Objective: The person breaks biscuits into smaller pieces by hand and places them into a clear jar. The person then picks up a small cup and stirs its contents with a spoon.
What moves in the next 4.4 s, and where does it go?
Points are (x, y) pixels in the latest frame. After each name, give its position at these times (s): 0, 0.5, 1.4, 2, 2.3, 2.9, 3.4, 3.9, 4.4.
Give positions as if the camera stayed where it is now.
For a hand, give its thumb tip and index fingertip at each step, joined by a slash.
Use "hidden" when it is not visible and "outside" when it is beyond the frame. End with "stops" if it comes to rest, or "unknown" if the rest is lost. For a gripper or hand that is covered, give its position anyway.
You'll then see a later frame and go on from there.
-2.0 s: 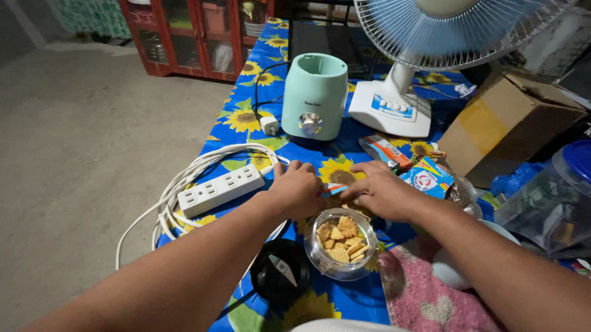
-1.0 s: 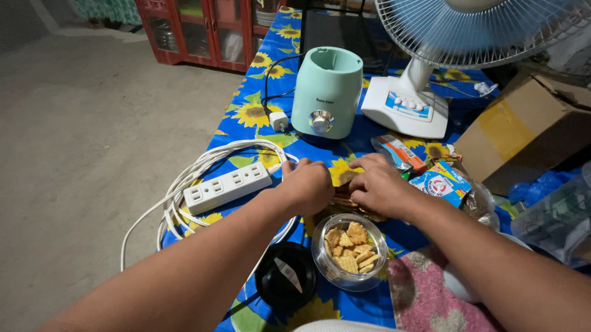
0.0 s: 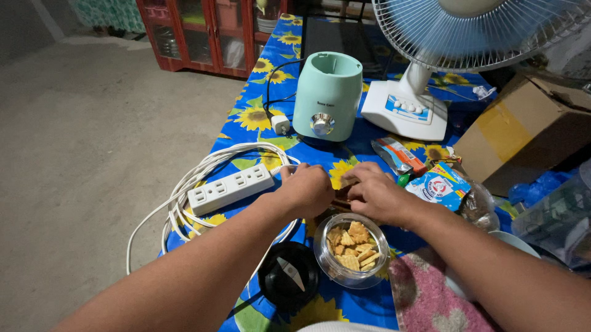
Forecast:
orange and blue biscuit packet: (341, 198) (341, 198) (343, 204) (350, 215) (357, 215) (348, 206) (349, 205) (343, 204) (343, 204)
golden biscuit: hidden hidden (353, 195) (359, 200) (351, 240) stops
left hand: (325, 194)/(321, 195) (328, 193)/(323, 197) (325, 195)/(323, 201) (330, 208)/(327, 206) (333, 215)/(326, 199) (326, 199)/(321, 199) (324, 194)/(321, 200) stops
right hand: (353, 207)/(351, 201) (353, 199)/(350, 199) (366, 198)/(363, 196) (375, 202)/(373, 207) (372, 204)/(369, 210) (371, 208)/(359, 204) (368, 197)/(361, 190) (360, 209)/(353, 199) (362, 198)/(359, 198)

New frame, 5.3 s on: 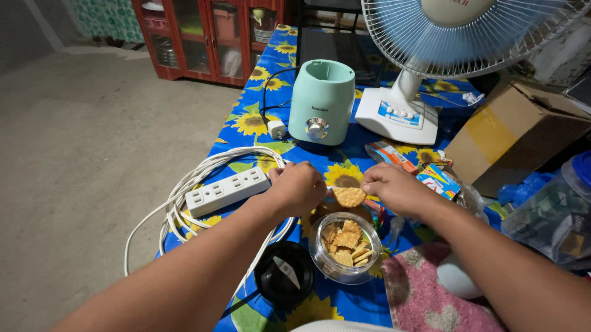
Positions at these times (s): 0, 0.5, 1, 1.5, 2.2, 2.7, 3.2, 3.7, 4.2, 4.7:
orange and blue biscuit packet: (355, 207) (342, 207) stops
golden biscuit: (349, 196) (355, 193) (351, 212) (353, 222) (356, 223) (356, 243) (354, 246) (349, 238) (351, 236) (353, 253)
left hand: (322, 193)/(320, 196) (349, 186)/(337, 186) (350, 215)/(337, 209) (352, 225)/(343, 209) (346, 231)/(337, 218) (338, 258)/(333, 246) (332, 255)/(336, 242) (344, 249)/(339, 242) (344, 246)/(340, 238) (324, 215)/(328, 209)
right hand: (366, 189)/(366, 188) (372, 184)/(370, 183) (369, 214)/(359, 208) (363, 231)/(357, 232) (365, 232)/(360, 230) (359, 256)/(368, 244) (359, 257)/(353, 245) (358, 252)/(355, 243) (367, 235)/(350, 218) (375, 210)/(363, 204)

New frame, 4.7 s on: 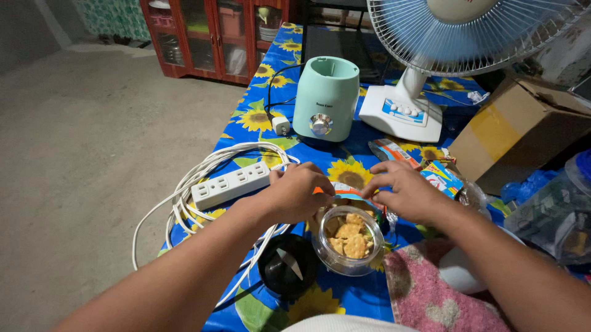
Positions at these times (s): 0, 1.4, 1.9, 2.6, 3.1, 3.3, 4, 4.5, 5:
left hand: (328, 205)/(331, 200) (319, 186)/(319, 189) (331, 186)/(329, 181) (330, 187)/(323, 185) (354, 175)/(346, 177) (353, 180)/(347, 180) (334, 202)/(326, 181) (321, 190)/(325, 184) (311, 201)/(321, 192)
right hand: (378, 202)/(366, 196) (374, 189)/(370, 183) (356, 191)/(358, 186) (363, 179)/(361, 178) (370, 178)/(364, 179) (365, 180)/(361, 180) (373, 201)/(360, 196) (374, 196)/(360, 186) (374, 187)/(371, 181)

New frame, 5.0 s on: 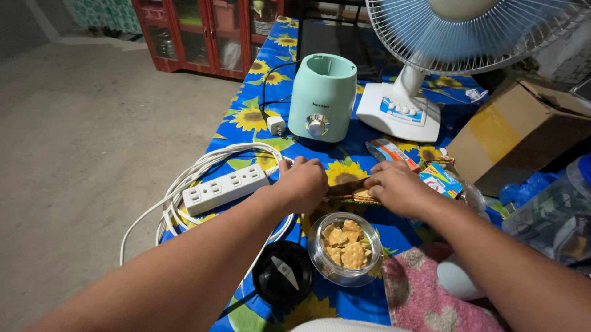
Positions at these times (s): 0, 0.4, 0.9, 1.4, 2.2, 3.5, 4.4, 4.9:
orange and blue biscuit packet: (347, 193) (348, 197) (347, 205) (349, 218) stops
golden biscuit: hidden hidden (356, 190) (350, 192) (350, 216) (345, 231) (348, 248) (350, 242)
left hand: (306, 208)/(317, 198) (320, 193)/(318, 189) (325, 196)/(320, 199) (345, 198)/(336, 190) (348, 221)/(339, 209) (349, 231)/(343, 219) (338, 257)/(336, 232) (342, 248)/(339, 236)
right hand: (371, 192)/(368, 185) (374, 199)/(371, 192) (367, 192)/(368, 191) (365, 193)/(363, 190) (364, 223)/(357, 222) (356, 241)/(344, 235) (364, 264)/(354, 253) (361, 256)/(361, 246)

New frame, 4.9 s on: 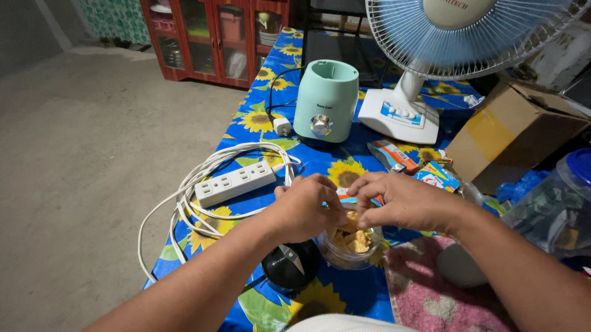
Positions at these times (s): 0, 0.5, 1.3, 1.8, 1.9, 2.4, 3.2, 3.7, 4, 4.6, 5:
orange and blue biscuit packet: (348, 197) (348, 197) (348, 180) (345, 177) (345, 176) (343, 176) (355, 196) stops
golden biscuit: (351, 222) (355, 239) (355, 239) (355, 239) (355, 239) (355, 239) (355, 239) hidden hidden hidden hidden
golden biscuit: hidden hidden hidden hidden hidden (358, 185) (361, 183) (359, 200) (360, 203) (355, 207) (356, 211)
left hand: (343, 224)/(342, 216) (336, 200)/(330, 192) (318, 192)/(319, 186) (314, 188)/(319, 186) (319, 186)/(320, 184) (324, 184)/(316, 183) (354, 194)/(329, 184) (353, 208)/(343, 197) (350, 208)/(347, 201) (344, 212)/(342, 205) (341, 224)/(338, 213)
right hand: (361, 229)/(361, 222) (377, 202)/(365, 196) (370, 188)/(361, 180) (366, 188)/(371, 185) (364, 189)/(370, 184) (366, 178)/(367, 176) (375, 176)/(369, 176) (367, 209)/(361, 200) (364, 211)/(361, 212) (362, 213)/(356, 213) (360, 218)/(360, 218)

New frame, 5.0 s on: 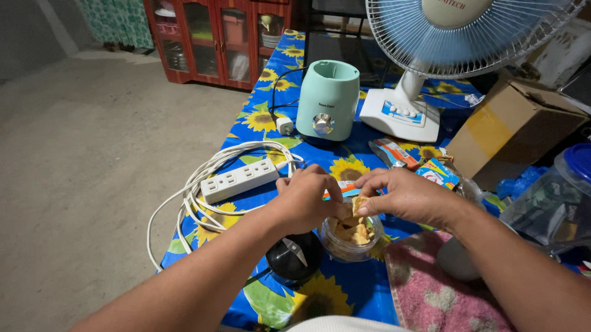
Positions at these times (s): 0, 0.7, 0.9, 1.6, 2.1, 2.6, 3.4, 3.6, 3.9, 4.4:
orange and blue biscuit packet: (347, 188) (347, 188) (347, 188) (347, 188) (346, 177) (344, 168) (333, 172) stops
golden biscuit: (356, 207) (354, 228) (356, 227) (360, 235) stops
left hand: (342, 217)/(338, 207) (339, 217)/(344, 216) (340, 216)/(344, 212) (342, 194)/(339, 189) (331, 201)/(324, 186) (331, 187)/(320, 180) (314, 189)/(321, 188) (322, 185)/(324, 186) stops
right hand: (360, 212)/(360, 212) (364, 232)/(353, 222) (366, 226)/(355, 218) (376, 194)/(371, 188) (380, 201)/(359, 188) (373, 184)/(359, 167) (343, 197)/(341, 180) (345, 198)/(346, 182) (345, 196)/(348, 186) (344, 197)/(349, 187)

